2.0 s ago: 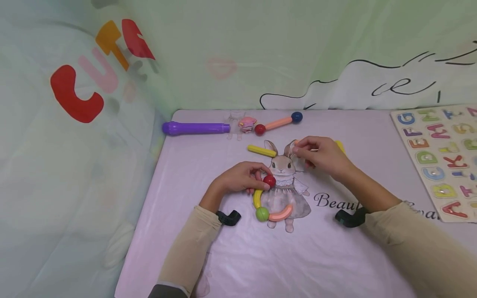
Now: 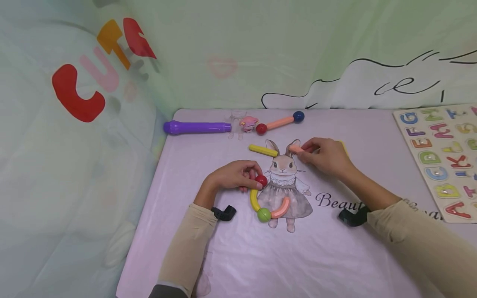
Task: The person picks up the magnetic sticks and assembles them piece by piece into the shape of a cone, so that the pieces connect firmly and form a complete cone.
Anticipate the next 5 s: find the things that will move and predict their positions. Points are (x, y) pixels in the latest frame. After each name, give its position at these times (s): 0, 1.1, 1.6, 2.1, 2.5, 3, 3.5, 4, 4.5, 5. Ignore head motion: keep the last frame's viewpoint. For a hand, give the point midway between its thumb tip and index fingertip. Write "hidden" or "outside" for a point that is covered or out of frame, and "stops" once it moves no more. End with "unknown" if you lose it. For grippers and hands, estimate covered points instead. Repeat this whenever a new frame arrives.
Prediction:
curved pink magnetic stick: (298, 151) (284, 165) (279, 172) (278, 176) (277, 175) (277, 177) (277, 172) (269, 170) stops
right hand: (311, 153) (297, 168) (293, 175) (291, 178) (291, 178) (291, 180) (290, 175) (282, 172) (284, 160) (302, 122)

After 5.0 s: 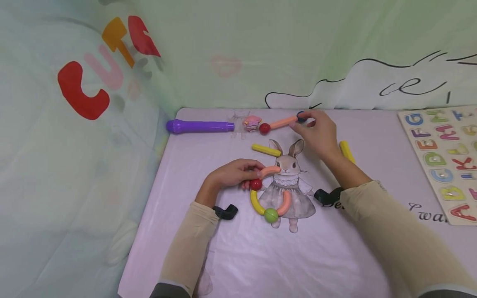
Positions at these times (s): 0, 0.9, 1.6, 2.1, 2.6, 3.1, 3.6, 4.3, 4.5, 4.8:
red magnetic ball: (256, 184) (256, 184) (256, 185) (256, 184) (256, 185) (255, 187) (253, 189) (251, 192) stops
curved pink magnetic stick: (269, 170) (269, 170) (269, 171) (269, 170) (268, 171) (267, 172) (264, 173) (260, 175) stops
blue magnetic ball: (302, 117) (303, 124) (309, 132) (311, 132) (313, 139) (304, 154) (297, 164) (290, 171) (286, 173) (283, 174)
straight pink magnetic stick: (283, 123) (283, 128) (288, 139) stops
red magnetic ball: (265, 128) (264, 130) (270, 146) stops
right hand: (306, 122) (305, 125) (309, 134) (311, 134) (312, 141) (307, 158) (303, 164) (296, 172) (294, 174) (292, 175)

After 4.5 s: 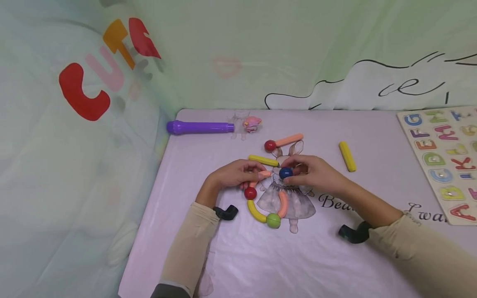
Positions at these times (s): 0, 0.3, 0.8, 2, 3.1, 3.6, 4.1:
red magnetic ball: (250, 193) (251, 193) hidden (251, 193) (255, 199) (263, 207) (262, 207)
curved yellow magnetic stick: (254, 212) (254, 212) hidden (254, 212) (265, 218) (281, 218) (280, 216)
green magnetic ball: (274, 220) (273, 220) hidden (273, 221) (286, 218) (300, 208) (296, 206)
curved pink magnetic stick: (284, 204) (284, 204) hidden (283, 204) (291, 201) (297, 189) (296, 187)
curved pink magnetic stick: (260, 175) (260, 175) hidden (260, 176) (260, 181) (261, 187) (260, 186)
blue magnetic ball: (285, 173) (283, 174) (280, 176) (277, 176) stops
right hand: (293, 174) (291, 176) (288, 176) (286, 176) (300, 196) (304, 185) (300, 182)

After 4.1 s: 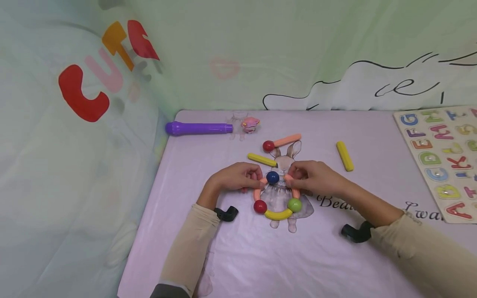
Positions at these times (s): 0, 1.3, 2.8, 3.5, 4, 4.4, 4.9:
red magnetic ball: (260, 207) (259, 205) (259, 203) (259, 204) (251, 201) stops
curved yellow magnetic stick: (278, 216) (277, 215) (276, 214) (276, 214) (265, 217) stops
green magnetic ball: (294, 205) (294, 204) (293, 204) (293, 204) (285, 212) stops
right hand: (298, 182) (296, 184) (302, 183) (336, 156) (360, 144) (357, 152) (352, 157)

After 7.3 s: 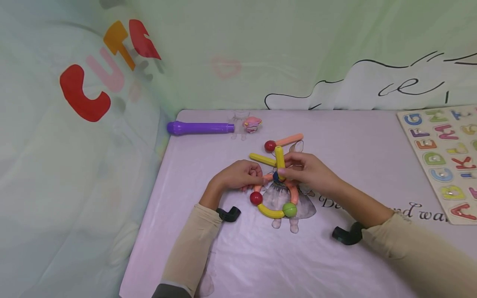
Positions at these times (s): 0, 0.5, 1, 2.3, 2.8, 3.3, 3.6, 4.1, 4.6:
red magnetic ball: (256, 198) (256, 198) (256, 198) (257, 197) (257, 197) (262, 189) (269, 183) stops
curved yellow magnetic stick: (270, 214) (271, 213) (270, 213) (270, 213) (269, 213) (270, 207) (272, 202) stops
curved pink magnetic stick: (294, 191) (294, 190) (294, 191) (294, 191) (294, 193) (300, 194) (305, 197) stops
curved pink magnetic stick: (262, 180) (262, 180) (262, 180) (263, 181) (265, 179) (274, 174) (284, 174) stops
blue magnetic ball: (278, 177) (278, 178) (278, 178) (278, 177) (280, 179) (291, 177) (299, 179) stops
straight yellow magnetic stick: (280, 161) (279, 160) (279, 161) (280, 162) (285, 166) (299, 166) (310, 169) (316, 170) (312, 169)
left hand: (273, 182) (273, 182) (274, 182) (274, 181) (275, 183) (275, 178) (272, 169) (268, 155) (267, 160)
right hand: (288, 169) (286, 168) (285, 167) (288, 169) (293, 175) (306, 175) (314, 177) stops

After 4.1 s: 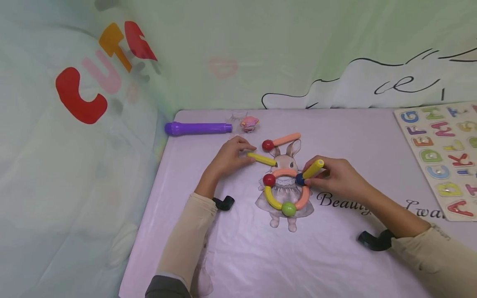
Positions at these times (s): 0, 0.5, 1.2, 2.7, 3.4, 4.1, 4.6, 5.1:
red magnetic ball: (269, 180) (269, 180) (269, 180) (269, 180) (270, 193) (268, 202) stops
curved yellow magnetic stick: (271, 200) (271, 200) (271, 200) (271, 200) (287, 204) (286, 203) (282, 196) (281, 194)
green magnetic ball: (288, 209) (288, 209) (288, 209) (288, 209) (305, 197) (298, 188) (284, 176) (281, 175)
curved pink magnetic stick: (305, 198) (305, 198) (305, 198) (305, 198) (304, 179) (287, 172) (268, 168) (266, 168)
curved pink magnetic stick: (285, 172) (285, 172) (285, 172) (285, 172) (273, 174) (260, 182) (250, 188) (249, 188)
blue magnetic ball: (300, 179) (299, 180) (299, 180) (299, 180) (288, 168) (272, 169) (254, 173) (252, 175)
straight yellow magnetic stick: (313, 169) (308, 168) (307, 169) (306, 168) (287, 155) (266, 160) (249, 165) (246, 167)
straight yellow magnetic stick: (262, 158) (260, 159) (261, 153) (269, 168) (266, 184) (261, 195) (260, 199) (260, 200)
left hand: (266, 154) (264, 159) (271, 163) (281, 179) (281, 169) (282, 168) (266, 173) (263, 174)
right hand: (316, 178) (312, 178) (310, 179) (310, 180) (309, 169) (300, 172) (284, 144) (280, 147)

